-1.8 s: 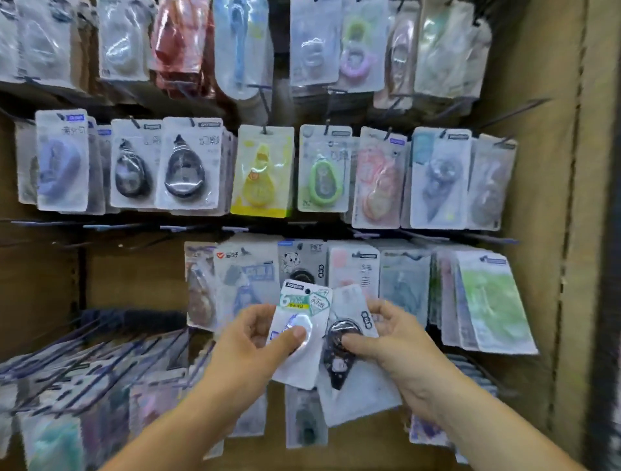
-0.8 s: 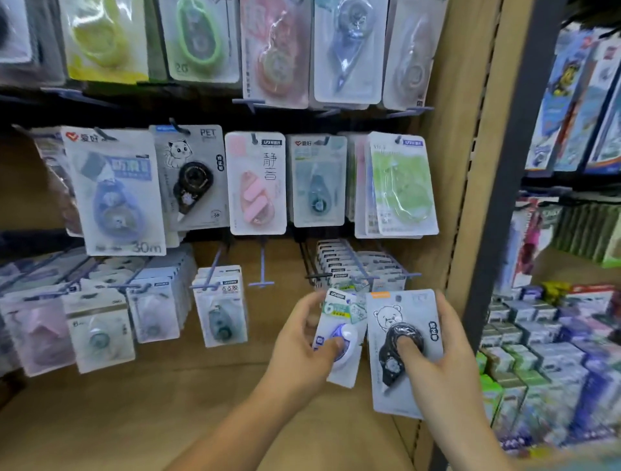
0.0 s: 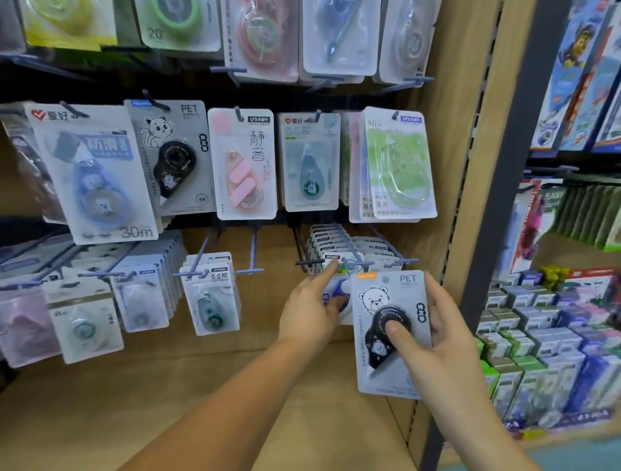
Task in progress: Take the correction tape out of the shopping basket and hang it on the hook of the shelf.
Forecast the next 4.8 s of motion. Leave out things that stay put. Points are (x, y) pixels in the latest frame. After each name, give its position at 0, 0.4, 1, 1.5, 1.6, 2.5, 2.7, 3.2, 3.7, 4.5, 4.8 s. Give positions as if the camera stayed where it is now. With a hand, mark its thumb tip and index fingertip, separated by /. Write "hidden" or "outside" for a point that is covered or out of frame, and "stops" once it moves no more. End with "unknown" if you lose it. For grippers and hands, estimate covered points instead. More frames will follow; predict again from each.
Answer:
black correction tape pack with bear picture: (390, 333) (293, 299) (148, 160) (158, 162) (164, 161) hidden hidden hidden hidden hidden hidden
left hand: (337, 297)/(338, 258) (267, 304)/(258, 256) (139, 170)/(98, 93) (146, 166)/(118, 109) (157, 167)/(131, 111) outside outside outside outside outside outside
right hand: (391, 324)/(416, 270) (299, 289)/(335, 228) (151, 133)/(157, 56) (153, 133)/(173, 82) (155, 137)/(173, 93) outside outside outside outside outside outside

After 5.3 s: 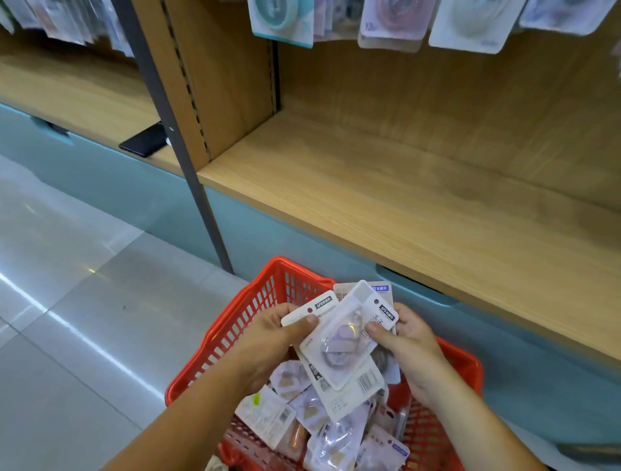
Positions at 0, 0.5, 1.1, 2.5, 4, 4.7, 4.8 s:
gray correction tape on white card: (348, 334) (372, 330) (407, 306) hidden hidden hidden hidden
brown correction tape pack: (378, 293) (372, 300) (361, 312) hidden hidden hidden hidden
left hand: (313, 320)/(311, 324) (352, 304)/(359, 290) (392, 347)/(352, 273) unknown
right hand: (368, 330)/(369, 311) (379, 301)/(369, 299) (385, 286)/(379, 275) unknown

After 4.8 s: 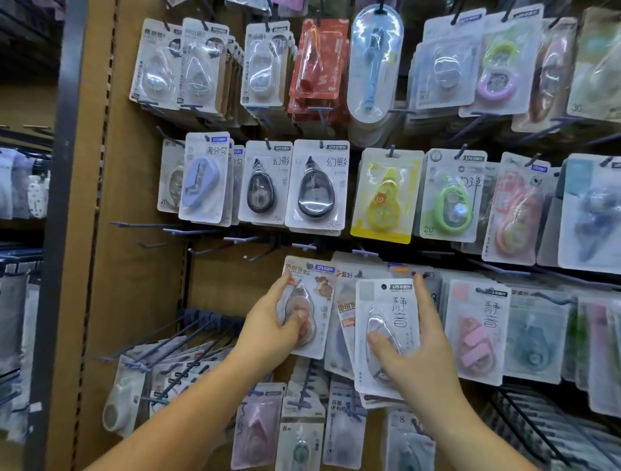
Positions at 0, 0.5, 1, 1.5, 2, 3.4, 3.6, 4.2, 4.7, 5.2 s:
gray correction tape on white card: (387, 337) (382, 342) (400, 350) (367, 326) (355, 326) (506, 344) (517, 344) (496, 328) (488, 330) (492, 360)
brown correction tape pack: (304, 307) (307, 291) (307, 291) hidden hidden hidden hidden hidden hidden hidden
brown correction tape pack: (346, 320) (330, 317) (335, 351) (300, 315) (302, 312) (309, 307) stops
left hand: (302, 309)/(288, 266) (338, 325)/(348, 330) (317, 323)/(331, 324) (299, 310)/(275, 264) (301, 309)/(291, 272) (487, 354)/(465, 325) (501, 350)/(489, 320) (484, 341)/(467, 340) (433, 378)/(430, 356) outside
right hand: (370, 334)/(411, 269) (367, 340)/(412, 271) (384, 347)/(415, 288) (350, 322)/(397, 258) (341, 319)/(383, 255) (523, 315)/(525, 284) (500, 317)/(511, 274) (482, 339)/(487, 294) (468, 346)/(487, 307) outside

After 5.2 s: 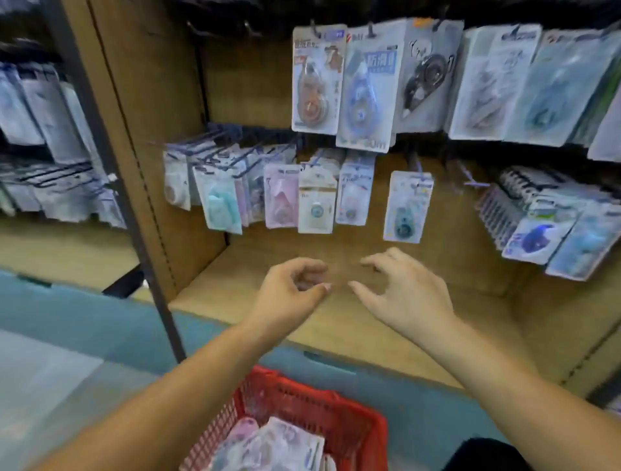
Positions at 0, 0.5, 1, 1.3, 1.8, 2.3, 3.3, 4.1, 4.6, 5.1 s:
clear correction tape pack with purple logo: hidden hidden (253, 462) (254, 466) (259, 462) (267, 455) (258, 406) (271, 282) (220, 170) (241, 104)
clear correction tape pack with purple logo: hidden (289, 436) (283, 435) (282, 439) (292, 440) (284, 422) (291, 400) (319, 287) (341, 114) (288, 76)
clear correction tape pack with purple logo: hidden hidden hidden hidden hidden hidden (302, 445) (323, 349) (348, 179) (288, 136)
left hand: (330, 288)/(328, 272) (272, 449)/(266, 433) (248, 465)/(243, 450) (256, 464)/(239, 458) (256, 467)/(250, 458) (265, 443)/(265, 437) (263, 404)/(258, 396) (292, 322)/(277, 266) (227, 129)/(228, 139) (227, 44)/(217, 64)
right hand: (350, 284)/(358, 264) (299, 448)/(305, 433) (283, 447)/(293, 430) (279, 447)/(294, 456) (290, 444)/(290, 435) (283, 424)/(280, 409) (288, 409)/(291, 382) (312, 287)/(319, 257) (329, 122)/(339, 95) (277, 71)/(287, 52)

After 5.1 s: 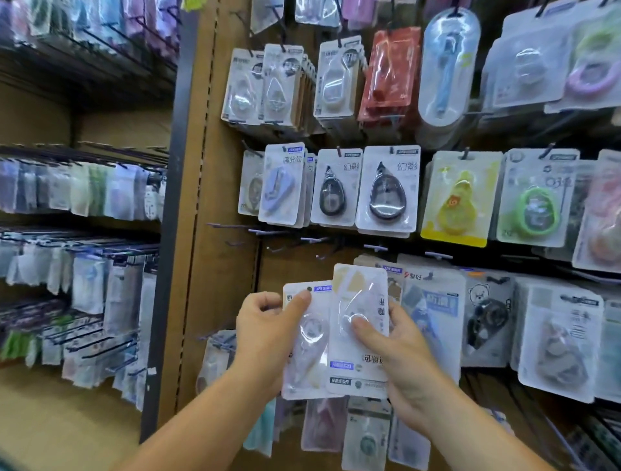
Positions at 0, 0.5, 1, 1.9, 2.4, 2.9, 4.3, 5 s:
clear correction tape pack with purple logo: (309, 339) (307, 309) (317, 293) (322, 305) (322, 305) hidden hidden hidden
clear correction tape pack with purple logo: (358, 321) (361, 307) (362, 299) (299, 282) (326, 308) (314, 293) (321, 262) hidden
clear correction tape pack with purple logo: (357, 387) (362, 372) (367, 361) (363, 320) (360, 308) (366, 307) (324, 297) (318, 296)
left hand: (306, 289)/(292, 300) (319, 303)/(293, 262) (323, 285)/(306, 253) (292, 272)/(270, 276) (330, 316)/(318, 271) (317, 301)/(311, 264) (313, 319)/(291, 303) (301, 288)/(298, 259)
right hand: (350, 321)/(358, 300) (349, 308)/(385, 257) (351, 302)/(381, 253) (352, 300)/(373, 257) (349, 303)/(355, 248) (365, 298)/(376, 246) (366, 301)/(364, 280) (321, 293)/(340, 256)

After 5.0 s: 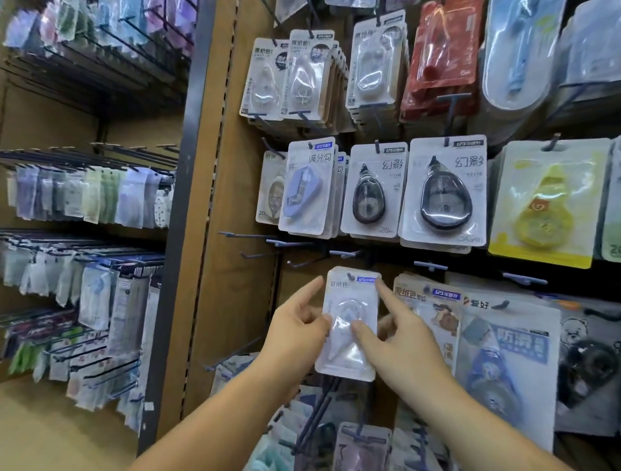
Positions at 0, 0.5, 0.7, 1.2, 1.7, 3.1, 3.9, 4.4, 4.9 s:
clear correction tape pack with purple logo: (349, 323) (349, 315) (352, 319) (353, 383) hidden hidden hidden hidden hidden
left hand: (329, 313)/(325, 276) (350, 336)/(336, 283) (342, 353)/(333, 305) outside outside outside outside outside outside
right hand: (354, 321)/(378, 274) (360, 332)/(374, 291) (367, 382)/(376, 330) outside outside outside outside outside outside

